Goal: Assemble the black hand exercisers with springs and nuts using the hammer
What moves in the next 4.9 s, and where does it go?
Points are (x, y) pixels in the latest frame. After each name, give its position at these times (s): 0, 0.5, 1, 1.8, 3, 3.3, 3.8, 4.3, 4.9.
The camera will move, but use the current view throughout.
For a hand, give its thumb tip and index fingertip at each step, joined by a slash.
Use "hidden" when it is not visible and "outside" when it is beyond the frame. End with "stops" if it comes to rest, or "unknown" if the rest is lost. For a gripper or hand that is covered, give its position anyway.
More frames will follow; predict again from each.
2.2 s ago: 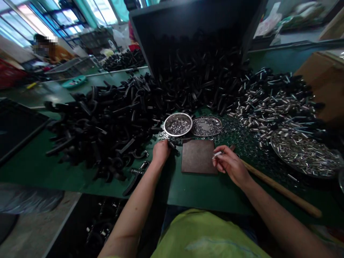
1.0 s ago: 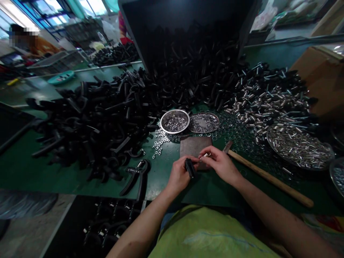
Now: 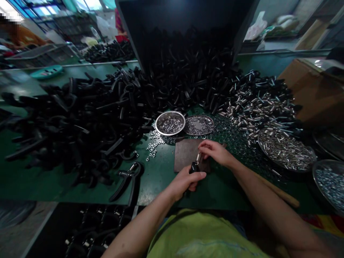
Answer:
black exerciser handle: (194, 170) (190, 164) (193, 165) (182, 163) (178, 156) (184, 157) (189, 159) stops
spring with adjusting screw: (198, 158) (194, 150) (195, 158) (180, 149) (181, 145) (187, 148) (193, 150) (193, 150) (191, 153)
left hand: (206, 174)/(201, 174) (192, 151)/(197, 162) (201, 158)/(200, 167) (181, 149)/(184, 154) (183, 152)/(178, 151) (194, 162)/(184, 153) (195, 169)/(187, 153) stops
right hand: (200, 149)/(199, 149) (201, 147)/(200, 149) (200, 153)/(195, 156) (209, 138)/(207, 132) (190, 152)/(189, 152) (186, 142)/(187, 145) (173, 125)/(170, 125) (181, 129)/(179, 128) (189, 147)/(189, 150)

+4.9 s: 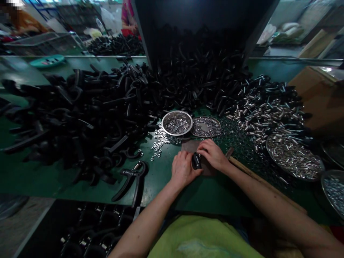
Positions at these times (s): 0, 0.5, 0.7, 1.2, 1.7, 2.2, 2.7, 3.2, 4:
wooden-handled hammer: (261, 181) (261, 181) (261, 181) (261, 181) (261, 181) (261, 181) (261, 181) (239, 162) (238, 145)
black exerciser handle: (196, 161) (196, 162) (197, 164) (198, 163) (193, 158) (192, 163) (195, 153) (197, 159) (197, 158)
spring with adjusting screw: (199, 156) (201, 154) (201, 153) (201, 152) (199, 152) (193, 146) (197, 147) (202, 151) (202, 150)
left hand: (201, 170)/(194, 157) (201, 168)/(195, 156) (201, 170)/(199, 152) (202, 170)/(199, 153) (202, 163)/(195, 148) (185, 148)/(193, 151) (201, 157)/(197, 146) (202, 167)/(195, 154) (203, 167)/(196, 155)
right hand: (198, 149)/(197, 152) (197, 156)/(196, 158) (203, 137)/(200, 137) (203, 125)/(201, 126) (207, 124)/(204, 124) (199, 150)/(198, 151) (200, 152)/(195, 147) (232, 163)/(235, 159) (228, 158)/(220, 149)

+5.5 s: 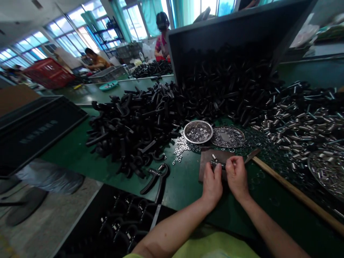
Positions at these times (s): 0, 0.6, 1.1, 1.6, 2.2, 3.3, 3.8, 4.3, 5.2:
black exerciser handle: (218, 168) (224, 176) (221, 175) (224, 179) (230, 176) (233, 195) (226, 188) (222, 194) (221, 187)
spring with adjusting screw: (214, 158) (220, 165) (217, 164) (224, 161) (229, 160) (225, 164) (219, 170) (221, 171) (218, 165)
black hooked exerciser handle: hidden hidden hidden hidden (163, 100) (211, 167) (208, 170) (208, 176) (207, 176)
left hand: (218, 166)/(218, 168) (224, 167)/(224, 173) (217, 164)/(218, 170) (201, 143)/(202, 146) (166, 109)/(164, 101) (234, 181)/(223, 168) (224, 184)/(212, 153) (224, 193)/(214, 163) unknown
right hand: (228, 161)/(229, 162) (226, 164)/(224, 163) (222, 167)/(223, 163) (227, 161)/(225, 156) (231, 160)/(228, 161) (233, 169)/(229, 175) (221, 168)/(216, 176) (217, 175)/(217, 177) (201, 135)/(201, 136)

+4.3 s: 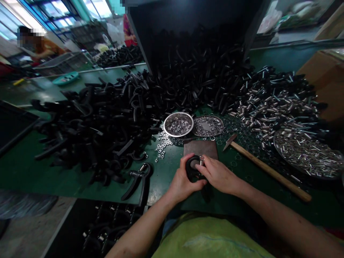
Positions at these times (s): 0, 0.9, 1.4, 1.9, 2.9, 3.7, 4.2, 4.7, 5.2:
wooden-handled hammer: (266, 168) (266, 168) (266, 168) (266, 168) (245, 154) (237, 172) (254, 177) (286, 180) (286, 180)
black exerciser handle: (204, 183) (204, 176) (204, 176) (204, 176) (204, 175) (202, 174) (202, 173) (195, 165) (193, 169)
spring with adjusting screw: (202, 161) (200, 155) (200, 155) (200, 155) (200, 155) (198, 155) (198, 154) (203, 155) (203, 155)
black hooked exerciser handle: (190, 168) (190, 167) (190, 167) (191, 167) (193, 163) (189, 162) (189, 162) (209, 167) (208, 170)
right hand: (198, 166)/(198, 168) (181, 128)/(182, 128) (192, 134)/(191, 135) (198, 150)/(194, 148) (235, 147)/(231, 144) (231, 169)/(224, 161) (236, 164)/(231, 152) (223, 137)/(220, 137) (213, 124)/(211, 125)

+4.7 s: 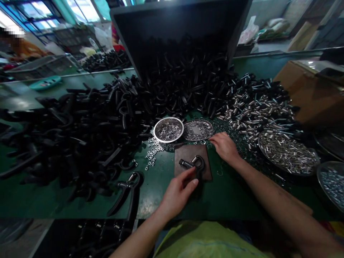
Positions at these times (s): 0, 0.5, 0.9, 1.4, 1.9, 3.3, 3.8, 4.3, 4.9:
wooden-handled hammer: (269, 181) (269, 181) (269, 181) (269, 181) (269, 181) (240, 154) (223, 169) (233, 180) (224, 174)
left hand: (197, 179)/(197, 168) (189, 127)/(190, 130) (190, 128)/(191, 129) (193, 164)/(193, 164) (194, 169)/(194, 168) (191, 176)/(196, 166) (188, 178)/(195, 166) (189, 177)/(188, 174) (187, 172)/(185, 172)
right hand: (212, 141)/(209, 141) (203, 129)/(201, 129) (197, 129)/(194, 130) (200, 129)/(196, 127) (199, 154)/(198, 154) (244, 164)/(239, 150) (218, 168)/(211, 154) (227, 185)/(216, 167) (224, 174)/(217, 161)

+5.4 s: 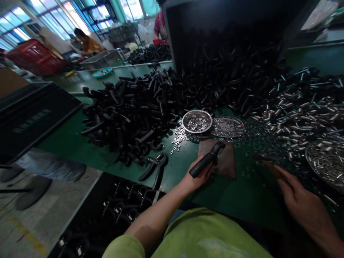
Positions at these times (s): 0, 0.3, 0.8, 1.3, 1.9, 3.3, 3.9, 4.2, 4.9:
wooden-handled hammer: (285, 179) (286, 178) (306, 190) (313, 194) stops
black exerciser handle: (202, 166) (199, 166) (151, 155) hidden hidden hidden hidden hidden hidden
black hooked exerciser handle: (211, 159) (208, 157) (161, 154) hidden hidden hidden hidden hidden hidden
black exerciser handle: hidden hidden hidden hidden (195, 132) (211, 160) (215, 171) (222, 172) (210, 174)
spring with adjusting screw: hidden hidden hidden hidden hidden (231, 165) (234, 160) (233, 160) (219, 156)
left hand: (211, 166)/(211, 165) (198, 161)/(197, 162) (162, 150)/(161, 147) (200, 102)/(201, 100) (195, 123)/(197, 123) (230, 168)/(226, 165) (230, 170)/(224, 171) (237, 172)/(230, 171) (221, 164)/(218, 171)
right hand: (279, 179)/(276, 167) (278, 178)/(278, 163) (276, 175)/(276, 166) (260, 156)/(254, 150) (276, 124)/(268, 125) (230, 167)/(229, 163) (233, 162)/(231, 153) (234, 163)/(227, 156) (249, 154)/(252, 155)

